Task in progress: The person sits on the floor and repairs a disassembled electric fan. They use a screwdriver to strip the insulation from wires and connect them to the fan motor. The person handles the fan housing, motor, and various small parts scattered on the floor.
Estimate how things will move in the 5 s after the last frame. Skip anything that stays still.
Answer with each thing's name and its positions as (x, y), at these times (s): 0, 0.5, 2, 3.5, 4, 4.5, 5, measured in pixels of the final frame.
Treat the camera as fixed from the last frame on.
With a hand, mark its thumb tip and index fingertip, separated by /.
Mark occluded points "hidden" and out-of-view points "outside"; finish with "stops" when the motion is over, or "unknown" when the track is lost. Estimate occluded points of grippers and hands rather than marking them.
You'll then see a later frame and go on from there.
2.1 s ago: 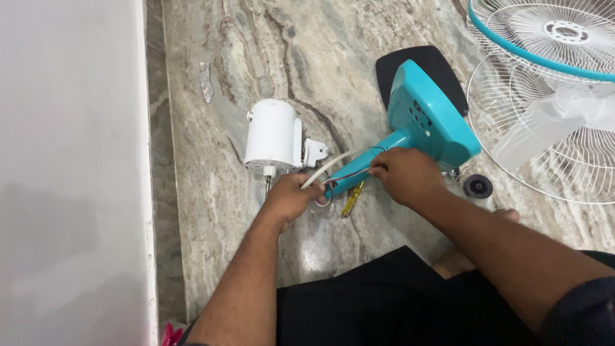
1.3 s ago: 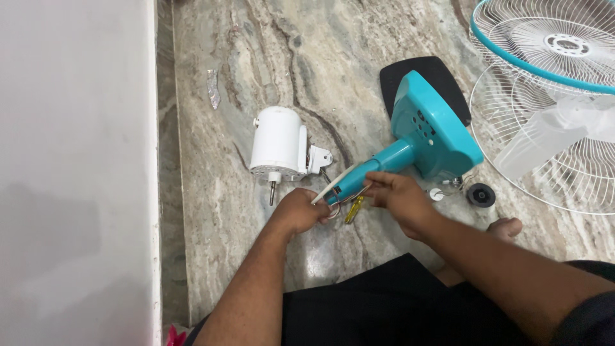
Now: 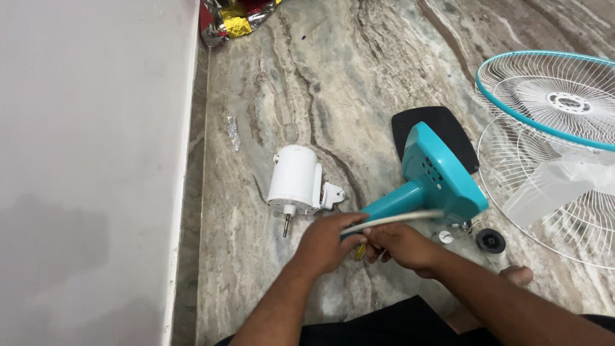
white flexible insulation sleeve: (382, 221) (389, 214) (363, 200) (353, 195) (344, 201) (330, 177) (361, 197)
bundle of thin colored motor wires: (365, 236) (363, 233) (359, 223) (358, 212) (352, 201) (353, 210) (355, 209)
left hand: (364, 240)/(366, 217) (359, 235)/(359, 236) (356, 225)/(360, 231) (346, 216)/(346, 221) (346, 215)/(346, 211) (330, 197)/(332, 198) (355, 216)/(355, 212)
right hand: (371, 231)/(368, 248) (373, 233)/(373, 222) (370, 235)/(357, 215) (367, 217)/(378, 216) (369, 189)/(354, 190) (376, 198)/(376, 192) (360, 211)/(366, 211)

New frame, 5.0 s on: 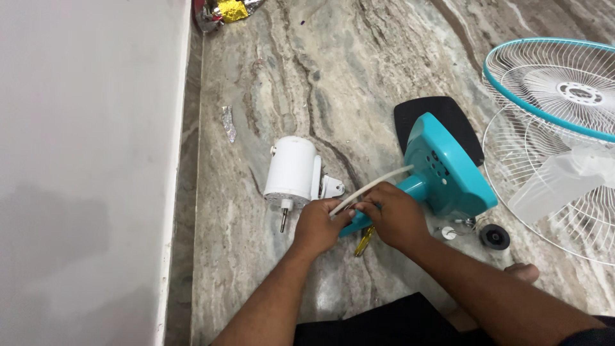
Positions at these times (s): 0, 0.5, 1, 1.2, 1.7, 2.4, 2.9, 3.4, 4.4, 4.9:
white flexible insulation sleeve: (359, 192) (364, 195) (361, 194) (360, 195) (332, 180) (291, 182) (279, 186) (285, 186) (294, 186) (301, 185)
bundle of thin colored motor wires: (354, 205) (361, 208) (366, 204) (365, 202) (369, 219) (363, 222) stops
left hand: (354, 212)/(353, 207) (354, 212)/(354, 217) (359, 214)/(365, 215) (357, 212)/(362, 216) (315, 188)/(320, 193) (297, 181)/(295, 172) (292, 182)/(286, 178) (297, 181)/(289, 181) (300, 180)/(294, 180) (304, 180)/(295, 178)
right hand: (359, 206)/(365, 206) (373, 182)/(375, 203) (369, 195)/(374, 189) (373, 191)/(377, 185) (395, 177)/(388, 175) (371, 190)/(364, 191) (372, 188)/(368, 187) (375, 181)/(372, 184) (373, 184)/(369, 187) (364, 192)/(363, 191)

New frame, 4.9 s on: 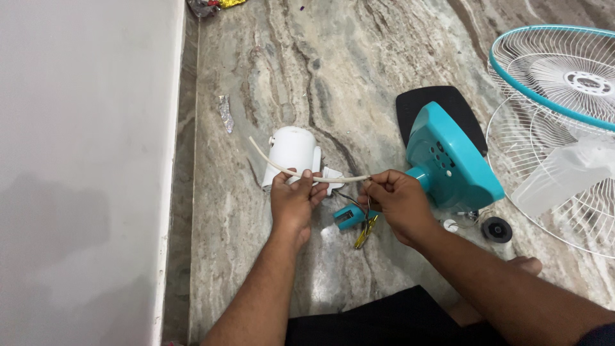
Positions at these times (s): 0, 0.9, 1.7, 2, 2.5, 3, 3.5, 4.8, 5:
white flexible insulation sleeve: (303, 177) (327, 208) (321, 206) (316, 203) (320, 205) (324, 207) (334, 212) (316, 211) (316, 211)
bundle of thin colored motor wires: (367, 213) (352, 231) (351, 215) (362, 212) (349, 273) (353, 245) (348, 217) (358, 216) (355, 215)
teal fan base with neck: (438, 168) (438, 168) (438, 168) (438, 168) (442, 169) (460, 147) (472, 132) stops
white fan motor: (291, 159) (291, 159) (291, 159) (291, 159) (291, 159) (291, 159) (291, 159) (301, 169) (299, 168)
left hand: (307, 172)/(297, 170) (349, 216)/(347, 212) (337, 211)/(338, 215) (328, 208)/(329, 215) (329, 212)/(327, 216) (331, 215)/(326, 220) (348, 220)/(348, 223) (305, 225)/(305, 223) (302, 225)/(303, 221)
right hand: (368, 183)/(367, 183) (373, 204)/(365, 218) (367, 212)/(368, 206) (395, 188)/(404, 161) (369, 250)/(384, 251) (380, 212)/(377, 180) (353, 219)/(354, 222) (397, 204)/(403, 202) (392, 190)/(391, 197)

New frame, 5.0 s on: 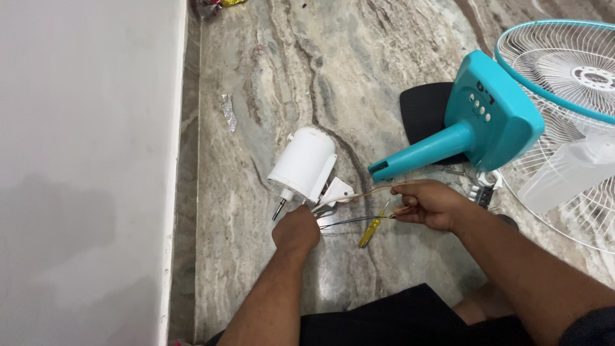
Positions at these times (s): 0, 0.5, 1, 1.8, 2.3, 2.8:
white flexible insulation sleeve: (319, 207) (314, 208) (322, 219) (311, 212) (333, 217) (328, 215)
bundle of thin colored motor wires: (358, 211) (362, 213) (359, 230) (357, 212) (356, 238) (355, 237)
left hand: (306, 220)/(306, 217) (305, 221)/(302, 220) (318, 235)/(314, 239) (299, 224)/(297, 217) (341, 228)/(343, 231) (330, 236)/(327, 230)
right hand: (396, 186)/(395, 193) (418, 197)/(424, 198) (392, 230)/(420, 220) (411, 208)/(419, 192) (362, 225)/(369, 231) (381, 201)/(377, 209)

